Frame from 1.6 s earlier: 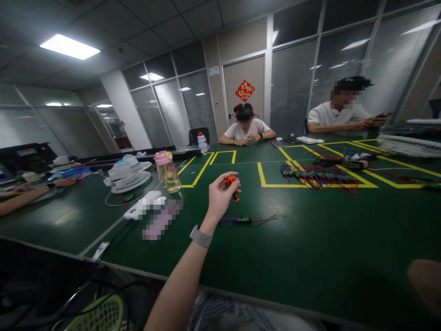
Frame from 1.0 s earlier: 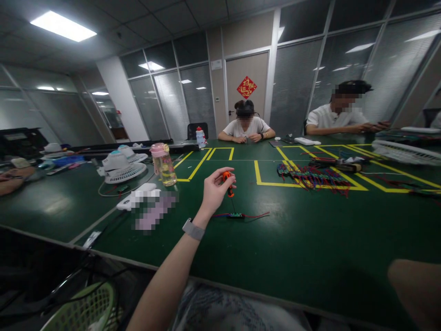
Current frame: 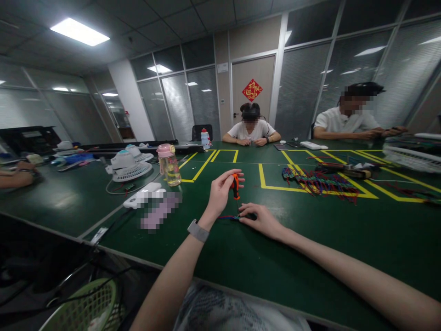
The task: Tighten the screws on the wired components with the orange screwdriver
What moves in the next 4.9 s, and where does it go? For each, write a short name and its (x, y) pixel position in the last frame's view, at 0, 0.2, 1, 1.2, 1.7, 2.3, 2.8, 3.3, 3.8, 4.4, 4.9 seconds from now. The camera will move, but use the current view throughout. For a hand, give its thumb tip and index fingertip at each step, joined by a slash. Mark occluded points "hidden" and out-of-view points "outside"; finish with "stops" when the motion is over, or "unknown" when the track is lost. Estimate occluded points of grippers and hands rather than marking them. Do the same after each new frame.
left hand: (235, 176)/(242, 172) (240, 179)/(241, 175) (244, 181)/(246, 174) (239, 179)/(246, 174) (237, 177)/(244, 171) (241, 180)/(244, 170) (240, 179)/(242, 171) (241, 180)/(243, 173) (238, 178)/(242, 174) (238, 178)/(243, 170) (241, 180)/(244, 172)

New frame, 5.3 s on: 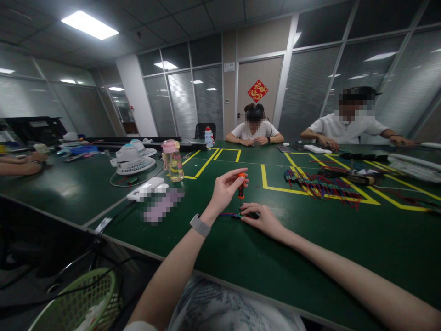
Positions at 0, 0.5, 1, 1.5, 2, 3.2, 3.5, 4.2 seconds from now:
left hand: (245, 178)/(247, 170) (245, 179)/(248, 173) (246, 179)/(246, 172) (243, 178)/(245, 172) (243, 178)/(245, 171) (239, 175)/(244, 166) (243, 178)/(244, 169) (235, 173)/(242, 164)

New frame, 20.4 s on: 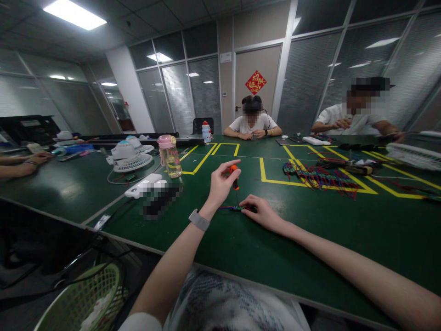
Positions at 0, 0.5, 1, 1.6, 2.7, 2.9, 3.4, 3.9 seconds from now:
orange and black screwdriver: (235, 183) (237, 183) (236, 183) (236, 184) (234, 181) (230, 180) (234, 197) (238, 201)
left hand: (239, 170)/(240, 160) (240, 171)/(242, 160) (241, 171)/(242, 163) (239, 170)/(242, 162) (237, 168)/(237, 158) (229, 165)/(229, 156) (237, 211)/(242, 198) (237, 212)/(243, 202)

